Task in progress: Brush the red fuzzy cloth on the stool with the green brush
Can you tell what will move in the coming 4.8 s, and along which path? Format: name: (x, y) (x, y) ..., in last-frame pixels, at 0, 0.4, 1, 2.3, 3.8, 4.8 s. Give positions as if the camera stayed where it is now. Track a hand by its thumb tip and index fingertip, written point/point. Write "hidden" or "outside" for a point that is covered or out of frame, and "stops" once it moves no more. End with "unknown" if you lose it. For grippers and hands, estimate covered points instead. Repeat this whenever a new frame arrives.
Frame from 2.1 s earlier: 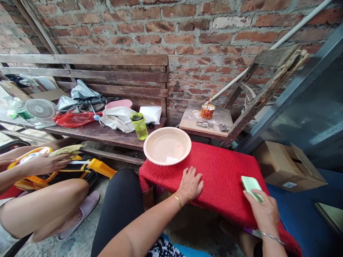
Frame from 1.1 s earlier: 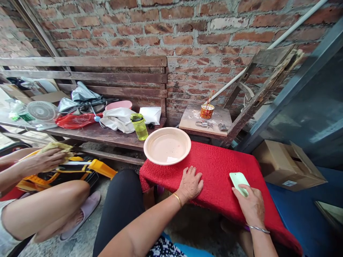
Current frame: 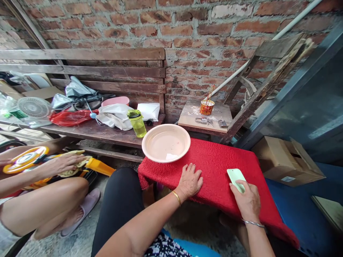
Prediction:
light green scrub brush: (236, 180) (237, 180) (237, 180) (244, 178) (226, 181) (243, 168)
left hand: (201, 178)/(201, 172) (201, 178)/(200, 172) (202, 179)/(201, 173) (201, 177)/(200, 171) (185, 177)/(189, 169) (184, 175)/(188, 170)
right hand: (233, 183)/(236, 182) (233, 183)/(236, 182) (233, 183)/(237, 182) (236, 179)/(242, 180) (229, 189)/(229, 184) (240, 173)/(242, 171)

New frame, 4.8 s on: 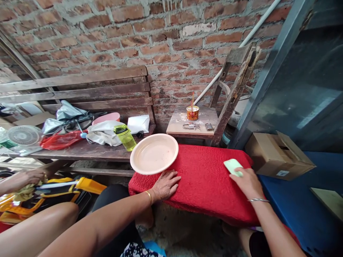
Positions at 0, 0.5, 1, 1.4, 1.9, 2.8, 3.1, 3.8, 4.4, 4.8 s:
light green scrub brush: (234, 168) (202, 165) (213, 162) (249, 166) (216, 161) (247, 162) (236, 167) (256, 176) (226, 173) (197, 181)
right hand: (231, 174)/(233, 171) (204, 171)/(204, 169) (214, 169)/(215, 165) (240, 167)/(244, 167) (216, 167)/(217, 164) (238, 163)/(242, 163) (234, 171)/(237, 170) (247, 177)/(251, 178) (223, 179)/(225, 177) (199, 189)/(199, 186)

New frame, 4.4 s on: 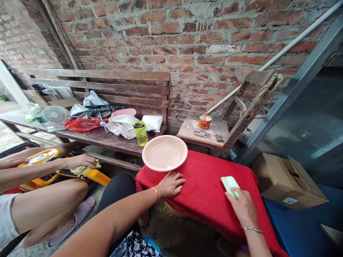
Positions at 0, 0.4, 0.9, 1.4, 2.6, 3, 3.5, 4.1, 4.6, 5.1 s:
light green scrub brush: (231, 187) (202, 188) (235, 192) (230, 193) (221, 191) (209, 190) (212, 191) (207, 191) stops
right hand: (227, 192)/(229, 190) (202, 196)/(202, 193) (228, 195)/(231, 195) (224, 195)/(226, 196) (218, 197)/(220, 195) (209, 199)/(210, 196) (210, 199)/(211, 196) (205, 199)/(207, 196) stops

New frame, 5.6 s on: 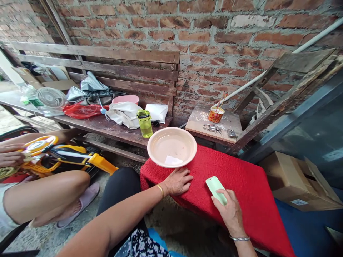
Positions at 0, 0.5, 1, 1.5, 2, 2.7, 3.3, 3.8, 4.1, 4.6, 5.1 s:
light green scrub brush: (217, 190) (216, 190) (216, 190) (216, 190) (217, 191) (241, 195) (217, 184) (266, 199) (208, 181) (266, 198) (254, 193)
right hand: (214, 196)/(216, 193) (213, 195)/(216, 192) (213, 196)/(216, 192) (213, 196)/(217, 192) (213, 196)/(217, 192) (235, 198)/(241, 196) (213, 189)/(216, 187) (256, 198)/(260, 200) (207, 188)/(208, 184) (256, 197)/(260, 199) (248, 197)/(252, 196)

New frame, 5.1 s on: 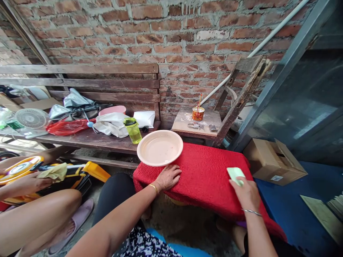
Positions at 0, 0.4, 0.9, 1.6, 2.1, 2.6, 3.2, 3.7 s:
light green scrub brush: (236, 176) (208, 170) (250, 174) (190, 160) (253, 170) (247, 172) (238, 175) (234, 177)
right hand: (232, 180)/(236, 179) (206, 175)/(207, 172) (242, 175)/(247, 176) (190, 166)/(191, 163) (244, 170)/(248, 171) unknown

